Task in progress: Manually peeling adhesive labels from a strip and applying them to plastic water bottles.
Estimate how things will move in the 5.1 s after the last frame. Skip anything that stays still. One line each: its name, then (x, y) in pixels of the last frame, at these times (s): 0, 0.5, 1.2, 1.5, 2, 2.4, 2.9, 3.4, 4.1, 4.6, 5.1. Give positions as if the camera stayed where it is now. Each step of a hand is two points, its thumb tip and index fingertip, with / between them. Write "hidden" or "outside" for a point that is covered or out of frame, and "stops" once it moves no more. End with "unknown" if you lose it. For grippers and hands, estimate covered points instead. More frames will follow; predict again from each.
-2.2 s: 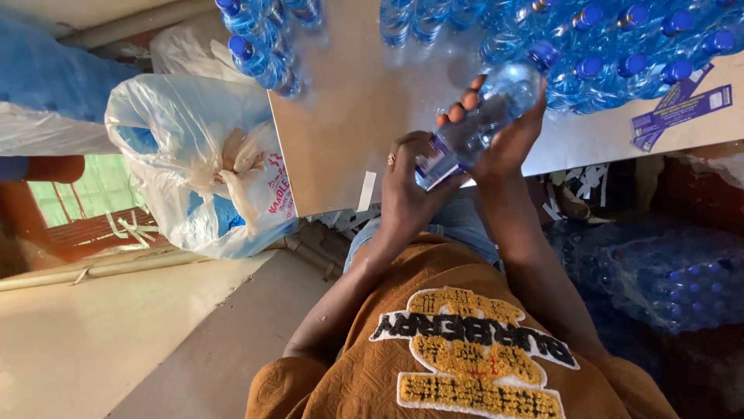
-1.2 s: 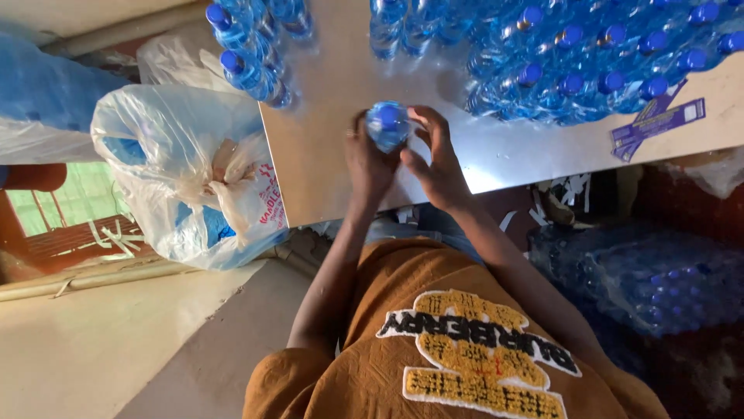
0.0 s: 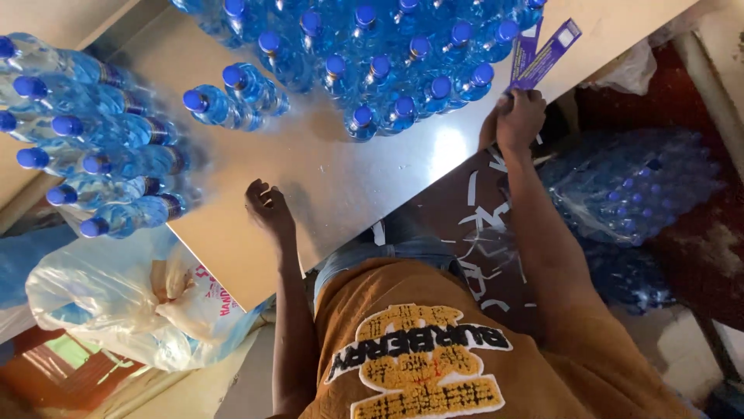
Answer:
purple label with white back: (532, 64) (549, 79) (433, 208) (402, 231) (375, 246) (328, 205) (373, 224) (382, 224) (423, 224) (445, 212) (645, 155)
left hand: (270, 190)/(258, 182) (422, 207)/(421, 200) (434, 168)/(443, 156) (394, 218)/(397, 205) (387, 222)/(381, 204) (267, 213)/(269, 215) (370, 213)/(360, 208) (373, 226)/(364, 211) (429, 220)/(418, 210) (429, 201)/(428, 195) (393, 166)/(365, 145)
right hand: (503, 95)/(513, 92) (558, 86)/(565, 94) (465, 228)/(471, 212) (431, 204)/(422, 205) (394, 216)/(383, 213) (406, 205)/(402, 198) (393, 219)/(390, 206) (411, 206)/(410, 197) (444, 220)/(445, 210) (469, 208)/(471, 200) (676, 225)/(664, 219)

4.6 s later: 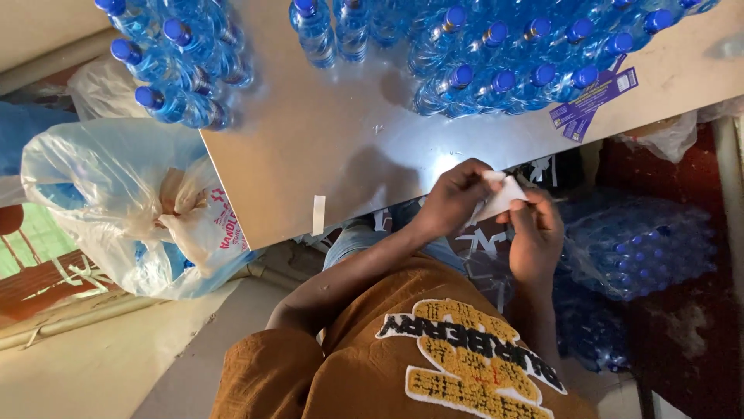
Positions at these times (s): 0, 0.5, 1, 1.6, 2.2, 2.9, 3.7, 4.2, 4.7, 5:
clear blue-capped water bottle: (437, 95) (437, 95) (399, 142) (405, 144) (412, 137) (413, 140) (378, 150) (389, 141) (454, 154) (486, 182)
purple label with white back: (498, 198) (714, 191) (534, 146) (400, 189) (394, 183) (393, 183) (365, 186) (369, 179) (396, 182) (437, 208)
left hand: (491, 180)/(490, 175) (440, 148)/(419, 120) (418, 146)/(390, 145) (388, 178)/(377, 183) (388, 169)/(381, 182) (389, 166)/(384, 176) (353, 180)/(356, 181) (358, 167)/(355, 168) (411, 187)/(388, 165) (435, 198)/(421, 178)
right hand: (520, 201)/(523, 195) (723, 265)/(706, 260) (522, 219)/(521, 213) (421, 193)/(431, 185) (418, 187)/(424, 181) (416, 184)/(423, 179) (392, 163)/(385, 161) (371, 140)/(377, 136) (501, 119)/(440, 112) (534, 136)/(480, 132)

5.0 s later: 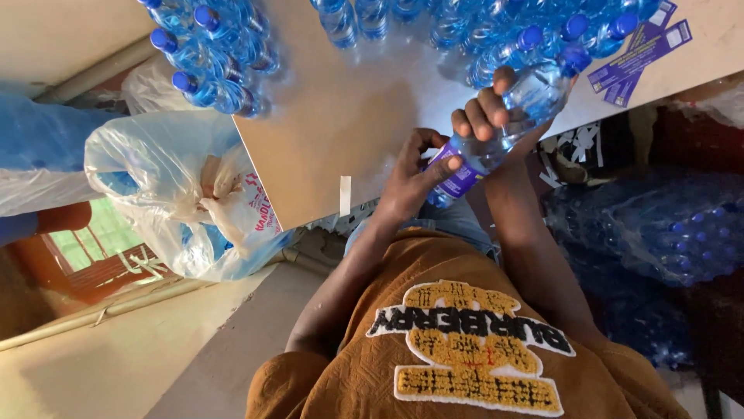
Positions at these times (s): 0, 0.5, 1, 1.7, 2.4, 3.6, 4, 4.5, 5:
clear blue-capped water bottle: (502, 130) (484, 127) (353, 131) (259, 84) stops
purple label with white back: (455, 170) (437, 165) hidden hidden (280, 84) stops
purple label with white back: hidden hidden hidden hidden (656, 47) (533, 157) (500, 152) (524, 159) (504, 138)
left hand: (454, 162)/(440, 145) (440, 155)/(426, 145) (379, 140)/(342, 121) (279, 96)/(246, 98) (385, 127)/(382, 127) (546, 145)/(551, 146) (493, 118)/(505, 121) (513, 147)/(516, 145) (498, 122)/(496, 103)
right hand: (561, 88)/(499, 86) (538, 84)/(484, 82) (401, 128)/(393, 98) (536, 137)/(547, 136) (646, 73)/(645, 70) (576, 155)/(548, 144) (557, 163)/(558, 153) (548, 169)/(569, 147) (525, 183)/(510, 162)

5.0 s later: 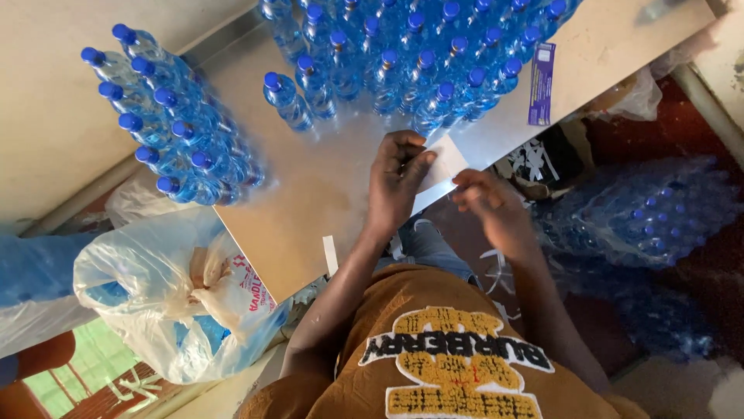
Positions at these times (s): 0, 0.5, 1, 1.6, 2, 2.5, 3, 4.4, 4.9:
clear blue-capped water bottle: (434, 111) (434, 111) (434, 111) (441, 108) (390, 184) (372, 166) (389, 163) (384, 171) (380, 181)
purple label with white back: (437, 164) (449, 175) (489, 163) (535, 154) (447, 176) (377, 204) (390, 208) (386, 206) (372, 216)
left hand: (428, 153)/(422, 139) (454, 176)/(443, 159) (368, 141)/(366, 140) (452, 124)/(423, 100) (403, 181)/(382, 187) (394, 211)/(375, 198) (380, 198)/(376, 204) (385, 209)/(366, 206) (385, 218)/(361, 206)
right hand: (470, 197)/(454, 184) (455, 167)/(455, 172) (547, 170)/(548, 172) (541, 207)/(530, 195) (472, 196)/(483, 184) (414, 200)/(418, 191) (418, 198)/(422, 196) (399, 207)/(410, 190) (390, 218)/(400, 199)

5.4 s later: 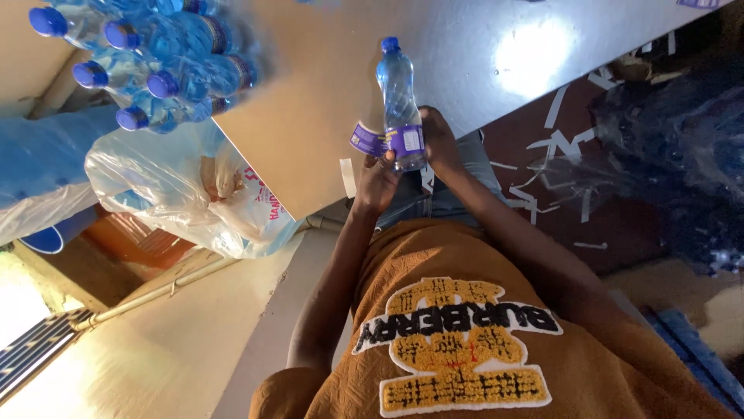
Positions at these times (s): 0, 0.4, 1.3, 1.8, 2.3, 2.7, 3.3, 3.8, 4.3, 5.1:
clear blue-capped water bottle: (400, 105) (392, 100) (435, 235) (397, 259) (266, 178) (205, 144) (213, 148) stops
purple label with white back: (393, 141) (364, 122) (435, 169) (411, 188) hidden hidden hidden (243, 137) (243, 137) hidden
purple label with white back: outside outside outside outside outside outside outside outside outside (496, 181)
left hand: (396, 147)/(384, 130) (391, 148)/(352, 116) (394, 197)/(396, 185) (368, 188)/(369, 174) (311, 145)/(282, 142) (238, 109)/(197, 119) (434, 161)/(426, 131) (427, 145)/(420, 129) (460, 138)/(451, 113) (479, 104)/(492, 100)
right hand: (430, 109)/(417, 108) (380, 95)/(392, 74) (503, 131)/(465, 126) (480, 170)/(409, 160) (358, 173)/(352, 125) (441, 140)/(447, 118) (539, 65)/(543, 63) outside outside (492, 157)/(484, 154)

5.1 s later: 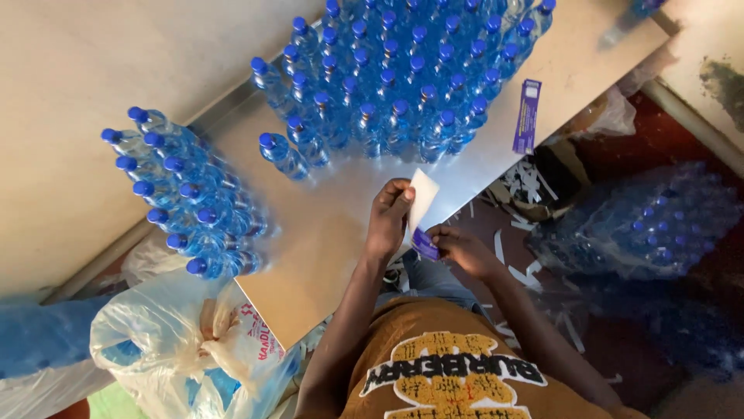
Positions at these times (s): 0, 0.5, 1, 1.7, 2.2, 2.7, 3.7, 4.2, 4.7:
clear blue-capped water bottle: (285, 157) (285, 157) (285, 157) (285, 157) (285, 157) (285, 157) (285, 157) (300, 181) (366, 232)
purple label with white back: (421, 212) (399, 210) (383, 243) (356, 207) (390, 225) (398, 226) (574, 149) (512, 148) (454, 155)
left hand: (405, 187)/(412, 186) (406, 209)/(404, 207) (390, 212)/(392, 213) (344, 204)/(345, 201) (382, 208)/(378, 204) (414, 222)/(408, 203) (311, 186)/(292, 186) (308, 179)/(289, 169) (370, 224)/(351, 230)
right hand: (433, 238)/(427, 236) (418, 192)/(410, 194) (408, 205)/(408, 217) (412, 209)/(408, 206) (414, 217)/(408, 209) (420, 213)/(418, 217) (634, 173)/(627, 177) (577, 173)/(567, 178) (532, 167)/(524, 166)

